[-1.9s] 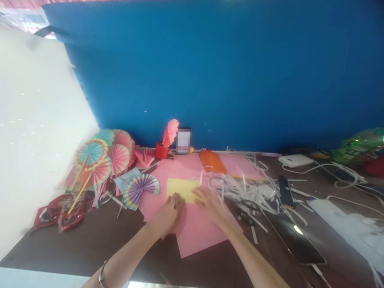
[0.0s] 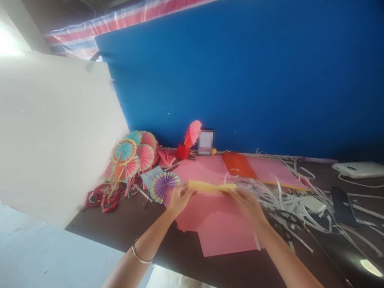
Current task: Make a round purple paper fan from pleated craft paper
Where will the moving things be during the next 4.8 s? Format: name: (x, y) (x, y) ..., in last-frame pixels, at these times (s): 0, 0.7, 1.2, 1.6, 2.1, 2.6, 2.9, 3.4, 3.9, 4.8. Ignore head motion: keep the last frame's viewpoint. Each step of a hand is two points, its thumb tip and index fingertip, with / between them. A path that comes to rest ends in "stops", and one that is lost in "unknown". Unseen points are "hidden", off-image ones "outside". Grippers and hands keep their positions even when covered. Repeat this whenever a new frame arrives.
yellow craft paper sheet: (211, 187) (208, 188) (209, 193) (207, 194) stops
left hand: (194, 187)/(198, 188) (194, 189)/(189, 179) (197, 190)/(196, 190) (197, 191)/(194, 188) (195, 191)/(192, 192) (194, 189)/(194, 190) (193, 189)/(191, 194) (193, 190)/(186, 198) (192, 190)/(186, 198) (193, 189)/(192, 191)

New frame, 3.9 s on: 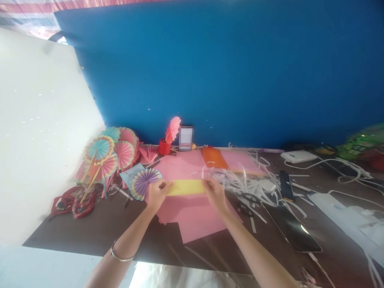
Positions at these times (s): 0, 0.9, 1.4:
left hand: (173, 183)/(167, 191) (173, 182)/(173, 184) (175, 185)/(175, 186)

